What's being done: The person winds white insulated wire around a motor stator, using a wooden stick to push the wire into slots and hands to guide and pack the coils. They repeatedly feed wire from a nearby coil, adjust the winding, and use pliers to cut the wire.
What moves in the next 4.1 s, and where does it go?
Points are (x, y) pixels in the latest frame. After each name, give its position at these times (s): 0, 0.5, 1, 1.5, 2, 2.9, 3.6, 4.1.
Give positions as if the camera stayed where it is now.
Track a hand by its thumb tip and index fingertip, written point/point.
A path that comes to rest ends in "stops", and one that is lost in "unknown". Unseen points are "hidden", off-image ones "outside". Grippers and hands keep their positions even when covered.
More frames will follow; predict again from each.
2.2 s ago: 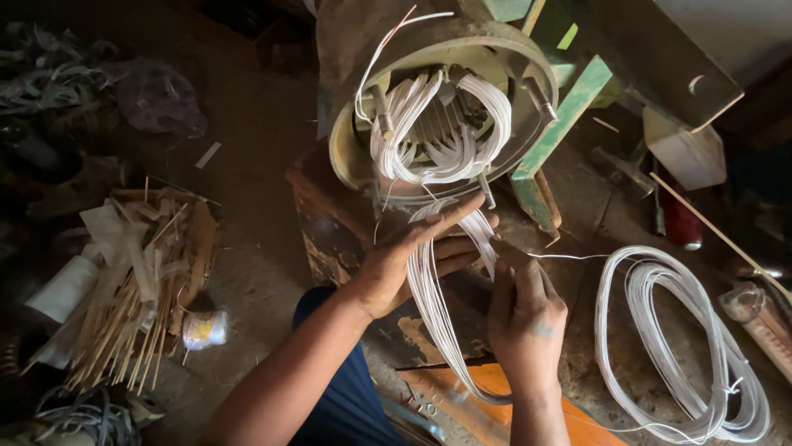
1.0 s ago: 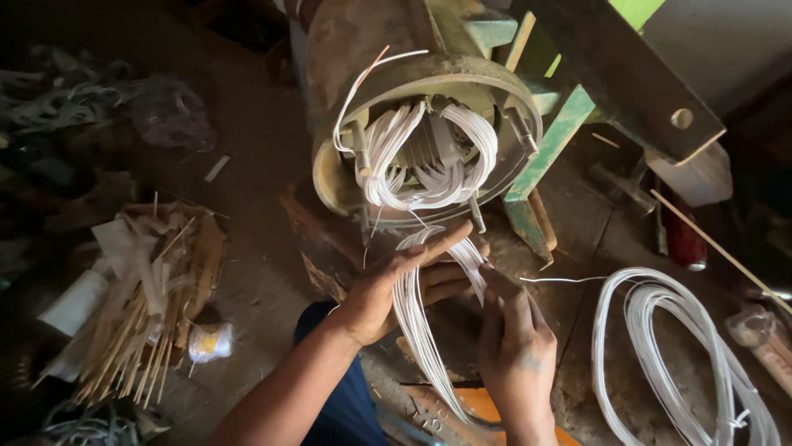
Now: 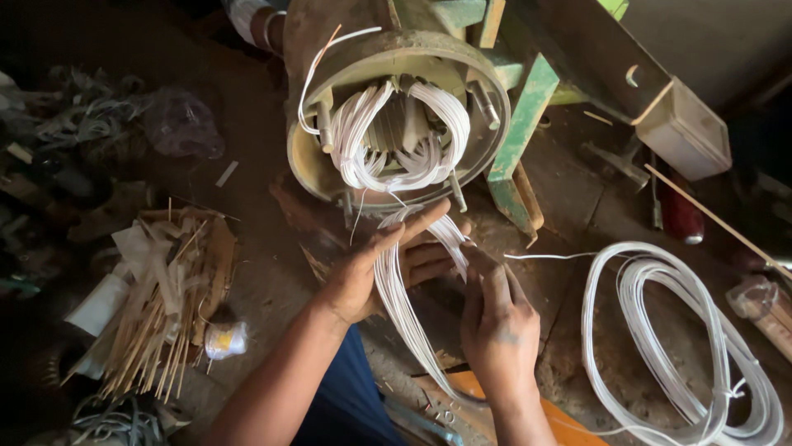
long white wire coil: (428, 304) (430, 304) (441, 317) (453, 318) (456, 313) (452, 321) (447, 323) (438, 331)
translucent insulation strip: (413, 124) hidden hidden hidden (431, 179) hidden hidden hidden
left hand: (397, 225)/(448, 205) (401, 228)/(449, 207) (406, 224)/(438, 217) (419, 233)/(460, 220) (417, 235)/(457, 218) (415, 233)/(455, 227) (409, 227)/(445, 212) (405, 233)/(436, 219)
right hand: (473, 274)/(469, 251) (476, 273)/(472, 247) (413, 175)/(393, 142) (416, 174)/(398, 149) (474, 215)/(458, 206) (454, 203)/(452, 176) (436, 183)/(427, 146) (421, 186)/(409, 129)

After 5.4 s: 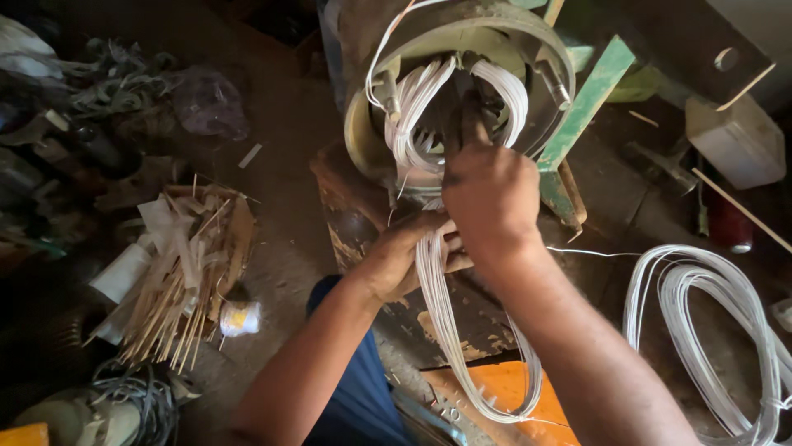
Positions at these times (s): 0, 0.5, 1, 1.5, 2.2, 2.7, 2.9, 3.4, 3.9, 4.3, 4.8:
left hand: (439, 216)/(470, 215) (434, 218)/(458, 221) (445, 207)/(451, 225) (438, 215)/(464, 216) (438, 211)/(450, 232) (427, 212)/(432, 236) (426, 213)/(425, 240) (425, 215)/(433, 238) stops
right hand: (463, 171)/(461, 131) (472, 176)/(482, 157) (464, 171)/(478, 153) (476, 168)/(488, 111) (462, 165)/(476, 137) (454, 167)/(463, 158) (456, 173)/(464, 164) (450, 165)/(458, 138) stops

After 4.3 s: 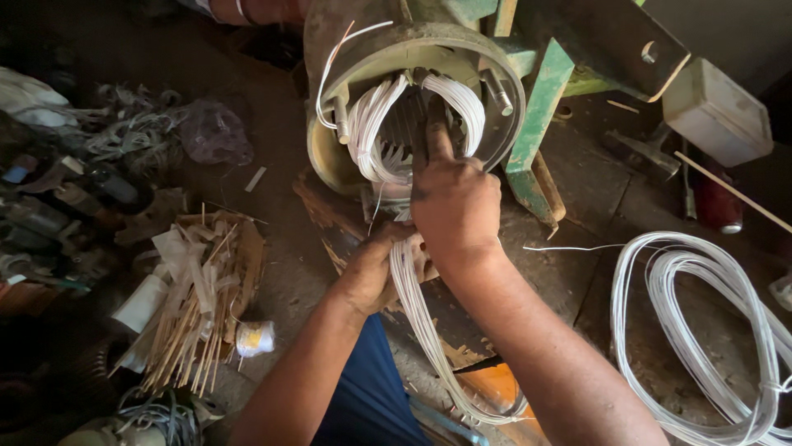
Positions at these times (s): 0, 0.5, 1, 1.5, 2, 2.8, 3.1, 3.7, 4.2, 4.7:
left hand: (406, 222)/(416, 242) (408, 224)/(417, 244) (407, 224)/(409, 248) (408, 224)/(413, 247) (408, 225)/(410, 250) (410, 227)/(413, 250) (411, 227)/(421, 245) (410, 228)/(421, 245) (411, 227)/(430, 240) (409, 227)/(432, 243)
right hand: (430, 175)/(429, 141) (426, 174)/(429, 145) (440, 177)/(431, 132) (432, 175)/(434, 147) (439, 177)/(441, 138) (438, 174)/(432, 125) (434, 174)/(428, 130) (430, 176)/(422, 135) (437, 179)/(411, 123) (441, 177)/(409, 126)

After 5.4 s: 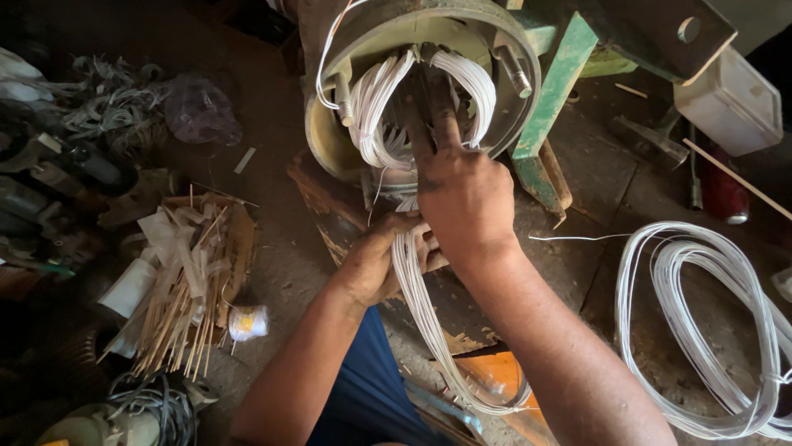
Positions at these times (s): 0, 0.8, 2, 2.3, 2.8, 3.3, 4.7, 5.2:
long white wire coil: (450, 317) (450, 316) (454, 303) (457, 290) (441, 267) (451, 257) (459, 203) (456, 199)
thin white wire coil: (698, 330) (698, 330) (698, 330) (698, 330) (698, 330) (698, 330) (667, 299) (671, 298)
left hand: (412, 214)/(447, 221) (408, 214)/(440, 233) (400, 218)/(466, 187) (404, 199)/(474, 163) (399, 171)/(465, 140) (401, 187)/(458, 173) (393, 175)/(399, 138) (402, 199)/(420, 164)
right hand: (440, 162)/(416, 105) (447, 160)/(413, 102) (497, 287)/(506, 229) (490, 276)/(494, 225) (476, 262)/(471, 215) (513, 234)/(481, 177) (477, 137)/(475, 130) (478, 159)/(472, 106)

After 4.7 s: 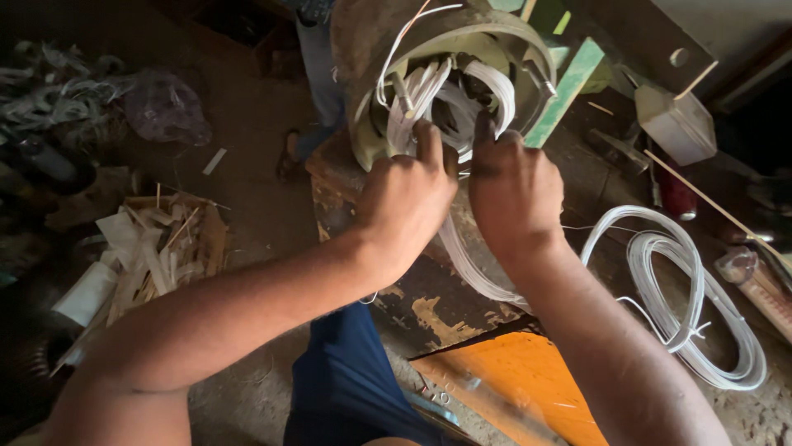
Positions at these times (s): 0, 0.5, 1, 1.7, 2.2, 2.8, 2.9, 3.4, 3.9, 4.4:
long white wire coil: (470, 198) (465, 195) (452, 190) (472, 182) (478, 173) (477, 173) (478, 165) (477, 162) (474, 151) (469, 159)
thin white wire coil: (641, 280) (644, 280) (643, 281) (643, 275) (641, 271) (640, 270) (639, 269) (629, 268) (629, 262) (635, 262)
left hand: (413, 171)/(419, 138) (416, 194)/(434, 163) (400, 179)/(397, 139) (416, 174)/(429, 108) (415, 159)/(406, 145) (424, 172)/(414, 158) (428, 164)/(420, 165) (431, 163)/(428, 121) (424, 186)/(413, 186) (407, 180)/(445, 151)
right hand: (487, 140)/(483, 134) (486, 160)/(482, 113) (478, 156)/(475, 125) (496, 155)/(478, 117) (497, 159)/(482, 120) (495, 163)/(481, 141) (499, 146)/(489, 130) (488, 179)/(484, 121) (497, 129)/(491, 130) (424, 280)/(427, 278)

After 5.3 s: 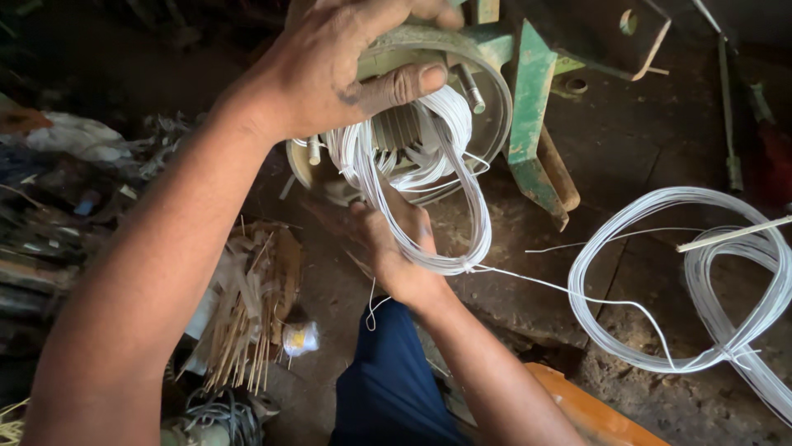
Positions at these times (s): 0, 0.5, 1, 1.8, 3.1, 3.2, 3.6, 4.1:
long white wire coil: (423, 183) (415, 180) (414, 170) (404, 172) (400, 158) (405, 152) (409, 152) (401, 162)
left hand: (430, 87)/(433, 34) (434, 74)/(430, 26) (447, 88)/(437, 31) (430, 65)/(427, 29) (439, 59)/(443, 33) (433, 53)/(439, 31) (450, 71)/(446, 39) (454, 51)/(463, 31)
right hand: (371, 211)/(359, 198) (356, 198)/(379, 149) (360, 189)/(361, 151) (366, 214)/(364, 162) (360, 196)/(360, 150) (389, 195)/(375, 157) (388, 190)/(374, 158) (481, 266)/(471, 242)

